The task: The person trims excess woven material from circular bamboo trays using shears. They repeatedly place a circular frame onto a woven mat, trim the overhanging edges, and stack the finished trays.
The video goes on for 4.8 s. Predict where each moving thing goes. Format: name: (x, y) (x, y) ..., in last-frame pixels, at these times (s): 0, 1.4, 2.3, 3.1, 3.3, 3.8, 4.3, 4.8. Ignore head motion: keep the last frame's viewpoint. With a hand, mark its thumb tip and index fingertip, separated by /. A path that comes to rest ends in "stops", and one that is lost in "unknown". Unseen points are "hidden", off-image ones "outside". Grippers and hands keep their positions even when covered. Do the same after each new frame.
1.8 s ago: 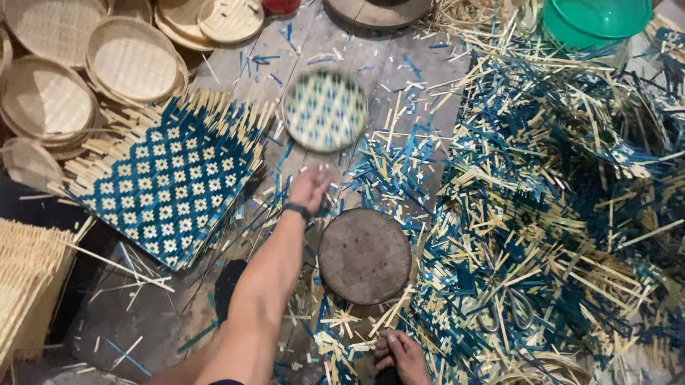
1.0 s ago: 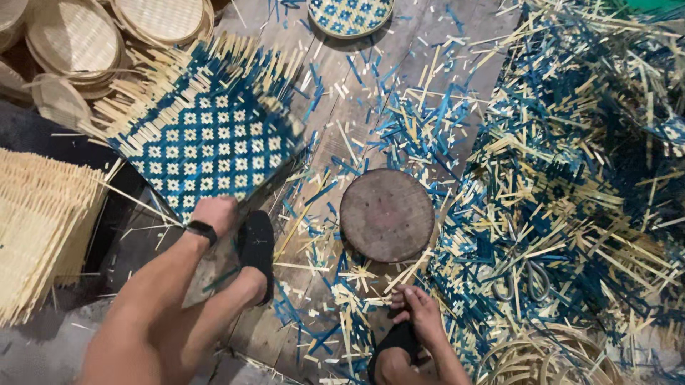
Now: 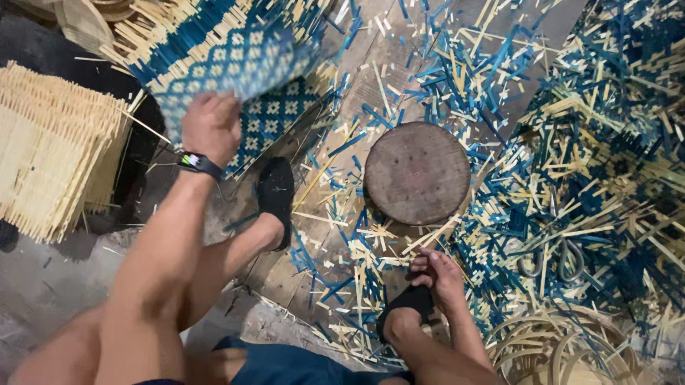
blue and cream woven mat: (219, 53) (392, 171) (413, 188) stops
thin bamboo hoop: hidden outside (615, 264) (451, 191) (426, 192) outside hidden hidden
left hand: (240, 114)/(241, 105) (355, 163)/(344, 162) (501, 156)/(520, 180) (375, 126)/(376, 143) (366, 139)/(367, 142) (405, 171)/(406, 174) (415, 164)/(413, 168) (352, 148)/(349, 151)
right hand: (434, 253)/(421, 251) (568, 333)/(591, 337) (551, 351)/(556, 335) (557, 211)/(534, 219) (502, 222)/(507, 212) outside outside outside

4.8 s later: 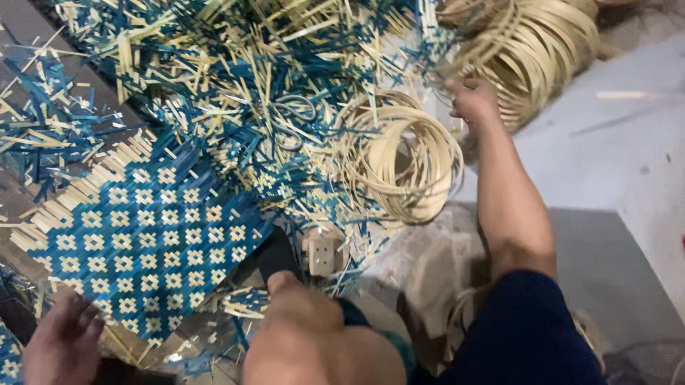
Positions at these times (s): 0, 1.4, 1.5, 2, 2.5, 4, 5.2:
thin bamboo hoop: (487, 48) (238, 356) outside (148, 349) (114, 336) (151, 245) (145, 250)
left hand: (68, 295)/(76, 296) (87, 350)/(139, 309) outside/(105, 360) outside/(57, 353) outside (115, 290)/(103, 293) (80, 220)/(74, 212)
right hand: (448, 86)/(460, 84) (151, 305)/(127, 302) (107, 371)/(88, 369) (41, 316)/(30, 291) (111, 255)/(136, 256) (185, 202)/(187, 195) (173, 305)/(135, 288)

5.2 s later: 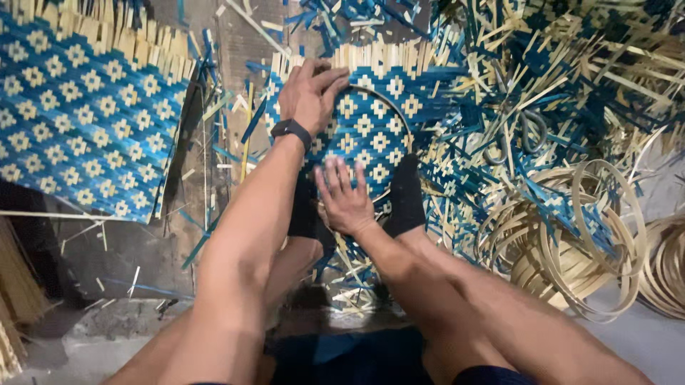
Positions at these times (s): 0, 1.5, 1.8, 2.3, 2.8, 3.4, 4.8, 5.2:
blue and cream woven mat: (359, 126) (347, 147) (344, 155) (342, 158) (357, 127) (422, 129) (397, 206) (403, 206)
thin bamboo hoop: (353, 144) (345, 150) (342, 155) (345, 154) (354, 133) (391, 92) (358, 149) (365, 150)
round wooden mold block: hidden hidden hidden hidden hidden (391, 112) (359, 149) (366, 151)
large metal shears: (514, 123) (514, 123) (514, 123) (514, 123) (514, 123) hidden (473, 210) (433, 162)
left hand: (343, 81)/(343, 70) (338, 79)/(326, 87) (336, 80)/(318, 76) (288, 110)/(292, 127) (292, 82)/(296, 116) (370, 131)/(331, 110) (387, 160)/(347, 111) (393, 168)/(359, 116)
right hand: (320, 199)/(318, 164) (369, 79)/(374, 87) (352, 75)/(357, 82) (290, 99)/(323, 103) (345, 195)/(325, 154) (535, 156)/(542, 145) (462, 220)/(473, 206) (439, 178)/(453, 178)

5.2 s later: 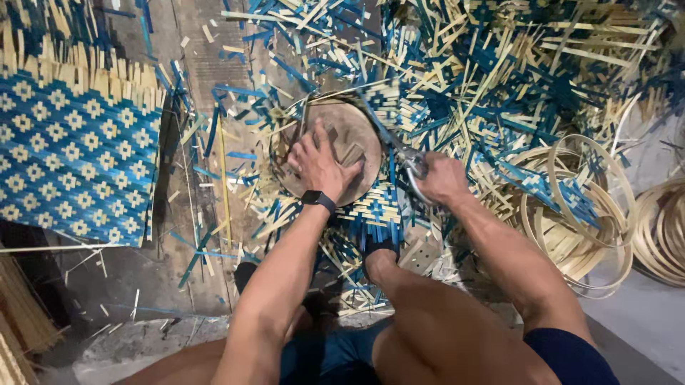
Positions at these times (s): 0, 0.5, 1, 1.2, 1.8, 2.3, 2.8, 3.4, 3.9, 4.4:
blue and cream woven mat: (364, 203) (352, 219) (343, 227) (327, 162) (326, 159) (324, 159) (281, 121) (284, 111) (296, 91) (320, 83)
round wooden mold block: (331, 152) (335, 155) (345, 160) (335, 164) (333, 163) (331, 163) (323, 161) (326, 160) stops
large metal shears: (401, 155) (403, 135) (398, 133) (395, 134) (392, 131) (383, 125) (407, 138) (399, 144) (384, 130) (388, 131)
left hand: (361, 165)/(319, 119) (357, 178)/(332, 120) (367, 182)/(356, 123) (352, 182)/(357, 131) (369, 149)/(324, 117) (369, 170)/(342, 118) (358, 173)/(341, 120) (349, 178)/(344, 146) (339, 182)/(346, 151) (333, 181)/(353, 162)
right hand: (410, 170)/(424, 168) (411, 149)/(430, 135) (406, 148)/(416, 129) (413, 150)/(426, 131) (415, 148)/(427, 136) (417, 150)/(424, 128) (412, 149)/(413, 133) (409, 148)/(412, 137) (402, 145)/(405, 134) (401, 144)/(405, 135)

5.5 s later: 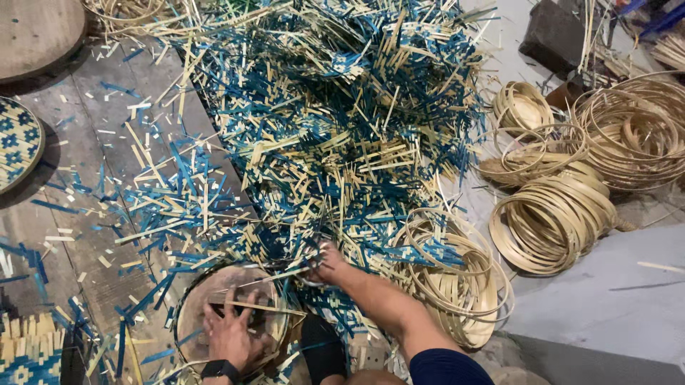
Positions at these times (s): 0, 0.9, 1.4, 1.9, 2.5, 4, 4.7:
large metal shears: (300, 267) (300, 269) (292, 261) (278, 259) (261, 260) (377, 300) (345, 212)
left hand: (267, 342)/(257, 293) (266, 294)/(224, 296) (258, 299)/(224, 290) (265, 313)/(239, 289) (258, 323)/(244, 289) (266, 325)/(205, 309) (217, 300)/(193, 291)
right hand: (304, 273)/(305, 265) (310, 276)/(312, 269) (301, 269)/(303, 263) (302, 266)/(304, 248) (293, 259)/(293, 242) (385, 314)/(389, 305) (355, 221)/(365, 215)

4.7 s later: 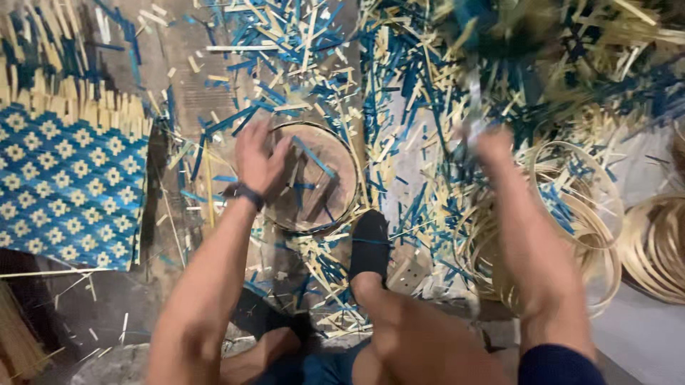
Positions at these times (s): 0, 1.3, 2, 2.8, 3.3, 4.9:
blue and cream woven mat: hidden hidden hidden (273, 150) outside outside
thin bamboo hoop: (305, 178) (281, 182) (265, 174) (269, 151) outside outside
round wooden mold block: (305, 178) (305, 178) (289, 162) (385, 162) (360, 183) (291, 154)
large metal shears: (474, 118) (430, 125) stops
left hand: (294, 142)/(275, 121) (247, 170)/(242, 170) (273, 206)/(265, 204) (233, 151)/(227, 155) (275, 138)/(280, 138) unknown
right hand: (469, 131)/(484, 131) (350, 178)/(356, 175) (343, 167)/(362, 151) (425, 161)/(398, 130) (408, 170)/(380, 153) (384, 177)/(392, 164)

